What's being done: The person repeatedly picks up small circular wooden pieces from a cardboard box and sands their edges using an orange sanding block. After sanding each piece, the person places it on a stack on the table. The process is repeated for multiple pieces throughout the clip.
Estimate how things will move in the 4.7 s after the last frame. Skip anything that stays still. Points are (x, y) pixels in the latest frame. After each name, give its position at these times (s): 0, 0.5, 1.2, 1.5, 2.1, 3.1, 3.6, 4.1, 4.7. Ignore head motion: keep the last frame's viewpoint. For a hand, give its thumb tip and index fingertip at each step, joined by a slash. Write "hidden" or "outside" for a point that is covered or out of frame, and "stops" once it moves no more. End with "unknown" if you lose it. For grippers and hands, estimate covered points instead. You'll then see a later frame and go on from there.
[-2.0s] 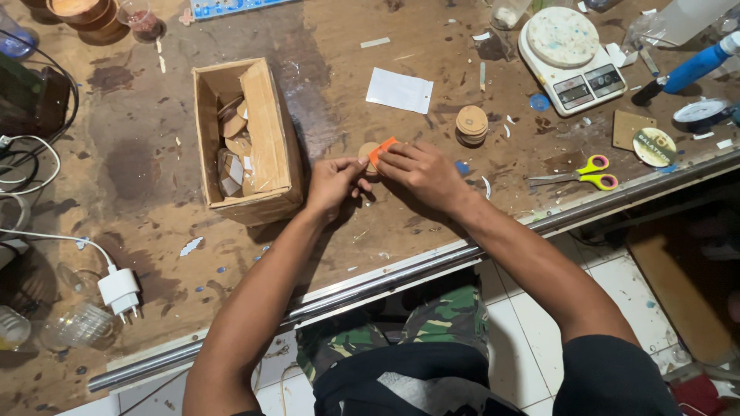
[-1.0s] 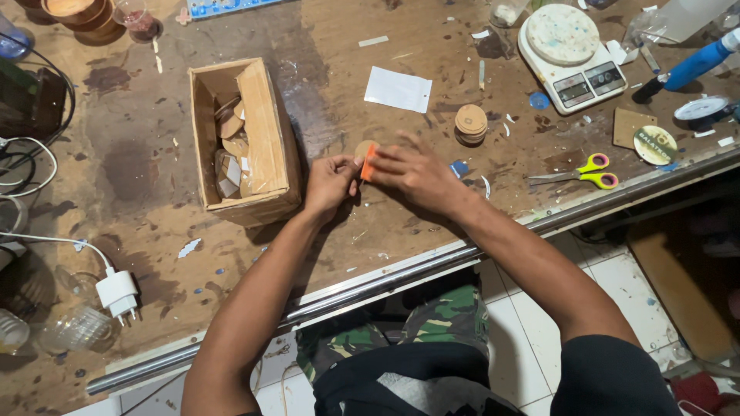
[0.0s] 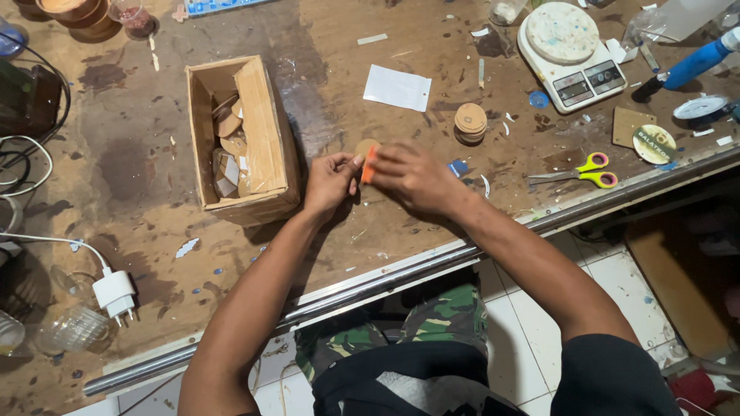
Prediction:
orange sanding block: (370, 165) (369, 167) (370, 170) (381, 150) (381, 146) (370, 165) (384, 147) (375, 162) (380, 153)
right hand: (375, 181)/(367, 172) (377, 187)/(364, 180) (381, 184)/(369, 176) (385, 173)/(374, 163) (384, 173)/(374, 164) (378, 188)/(364, 179) (390, 171)/(375, 157) (383, 179)/(371, 169) (387, 176)/(372, 164)

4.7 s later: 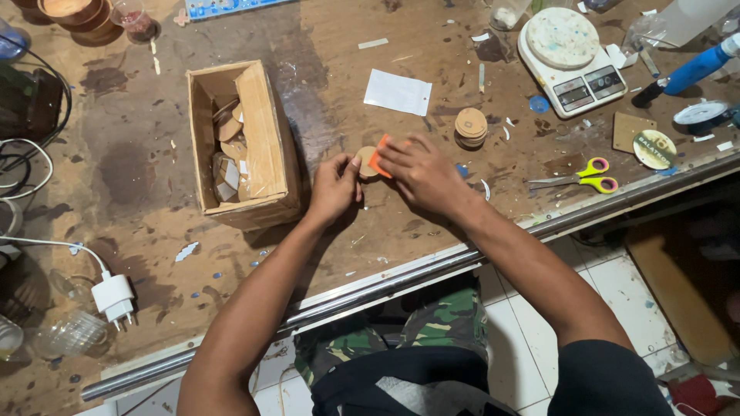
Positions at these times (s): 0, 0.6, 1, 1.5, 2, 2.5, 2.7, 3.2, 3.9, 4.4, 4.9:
orange sanding block: (380, 157) (369, 177) (369, 172) (383, 155) (374, 165) (372, 169) (375, 167) (370, 171) (373, 170) (384, 159) (377, 171)
round wooden disc: (369, 162) (368, 161) (367, 162) (373, 169) (372, 172) (371, 175) (371, 177) (370, 173) (370, 169) stops
right hand: (387, 180)/(372, 168) (378, 191)/(363, 181) (380, 190)/(366, 180) (386, 178)/(373, 165) (384, 182)/(372, 173) (383, 192)/(367, 185) (384, 186)/(372, 177) (381, 193)/(366, 186) (383, 189)/(368, 179) (391, 179)/(376, 166) (390, 188)/(373, 176)

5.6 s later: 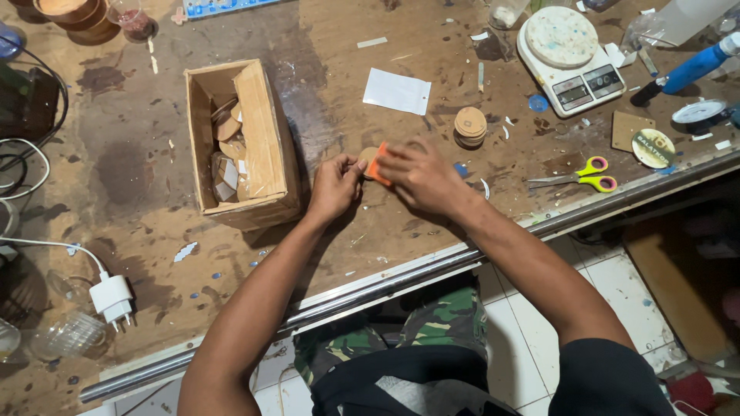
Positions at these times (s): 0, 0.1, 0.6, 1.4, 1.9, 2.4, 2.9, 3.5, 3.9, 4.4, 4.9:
orange sanding block: (379, 165) (370, 177) (379, 162) (384, 155) (373, 172) (371, 172) (379, 161) (379, 162) (380, 160) (397, 143) (397, 168)
right hand: (389, 180)/(374, 166) (384, 193)/(366, 182) (386, 186)/(372, 176) (390, 174)/(376, 159) (382, 185)/(369, 173) (383, 192)/(368, 183) (385, 181)/(371, 166) (384, 186)/(369, 175) (388, 181)/(374, 166) (407, 160)/(394, 139) (386, 174)/(378, 140)

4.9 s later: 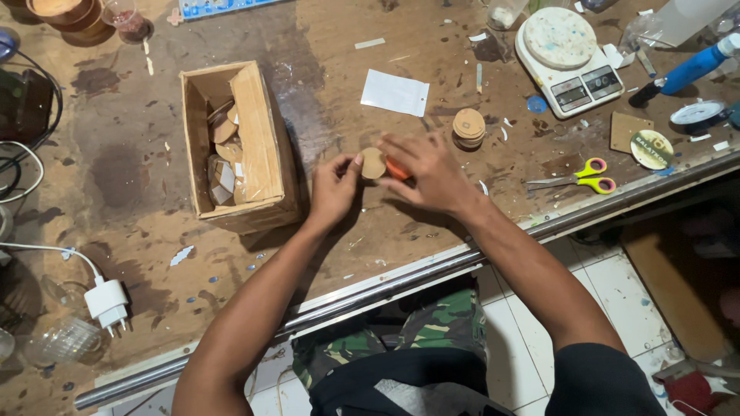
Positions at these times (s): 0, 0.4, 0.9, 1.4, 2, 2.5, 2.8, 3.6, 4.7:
orange sanding block: (395, 169) (401, 165) (408, 160) (408, 160) (408, 160) (408, 160) (404, 164) (395, 154) (393, 151)
round wooden disc: (372, 163) (392, 158) (468, 118) (466, 122) (468, 125) (468, 125) (476, 126) stops
left hand: (358, 155)/(367, 157) (373, 161)/(379, 156) (374, 163)/(375, 151) (375, 164)/(374, 151) (374, 165)/(374, 153) (373, 165)/(374, 154) (373, 166)/(373, 152) (395, 208)/(403, 178) (220, 128)/(225, 139)
right hand: (384, 175)/(376, 141) (383, 178)/(383, 145) (453, 125)/(470, 103) (451, 131)/(456, 110) (451, 131)/(460, 114) (452, 127)/(458, 116) (401, 161)/(401, 146) (403, 162)/(399, 150) (398, 157)/(403, 155)

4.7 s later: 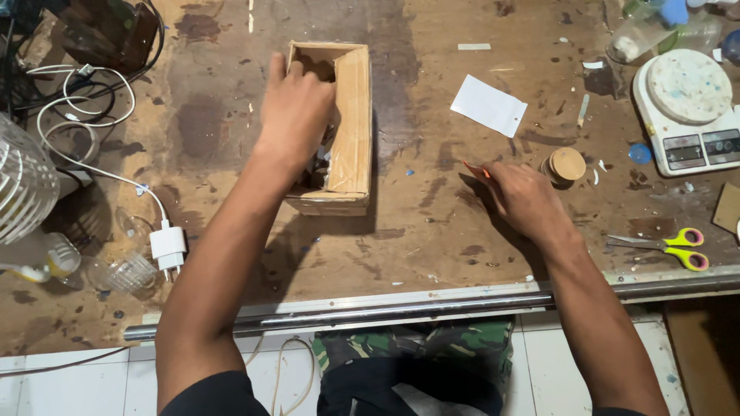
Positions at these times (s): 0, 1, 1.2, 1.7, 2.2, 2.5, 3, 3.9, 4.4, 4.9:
orange sanding block: (478, 171) (513, 176) (538, 176) (518, 177) (502, 177) (501, 178) (509, 171) (458, 188) (467, 172) (465, 179)
round wooden disc: hidden (514, 204) (507, 193) (482, 169) (472, 182) (472, 175) (465, 176) (453, 164) stops
left hand: (312, 106)/(314, 118) (492, 211)/(485, 206) (483, 208)/(493, 203) (485, 197)/(458, 157) (471, 186)/(471, 186) (471, 180)/(470, 174) (456, 170)/(458, 175) (444, 165)/(439, 167) stops
right hand: (483, 179)/(488, 178) (503, 179)/(515, 177) (526, 164)/(499, 164) (492, 178)/(492, 173) (479, 175)/(482, 172) (480, 174)/(481, 176) (496, 170)/(504, 152) (463, 201)/(455, 190) (465, 196)/(457, 178) (471, 192)/(466, 174)

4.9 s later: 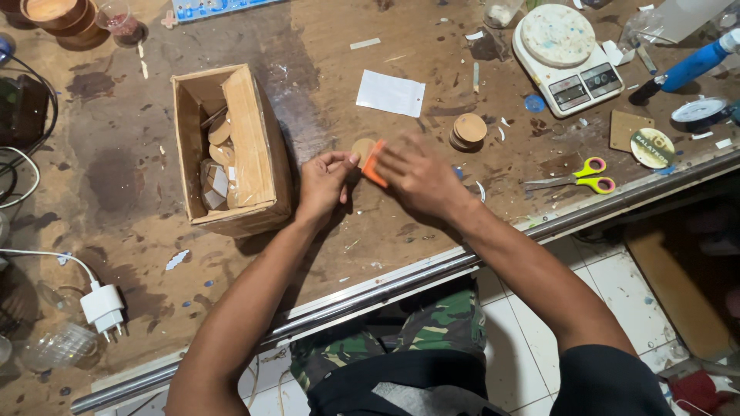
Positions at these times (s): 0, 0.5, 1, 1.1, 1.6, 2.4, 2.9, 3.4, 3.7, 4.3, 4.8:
orange sanding block: (375, 164) (366, 181) (375, 159) (371, 167) (365, 175) (375, 160) (373, 167) (365, 180) (367, 180) (379, 158) (373, 170)
right hand: (383, 175)/(373, 160) (373, 191)/(361, 179) (375, 177)/(370, 163) (375, 177)/(371, 163) (370, 187)/(363, 177) (376, 180)/(369, 169) (378, 177)/(372, 166) (373, 192)/(363, 185) (375, 189)/(364, 182) (383, 177)/(371, 167) (380, 182)/(369, 172)

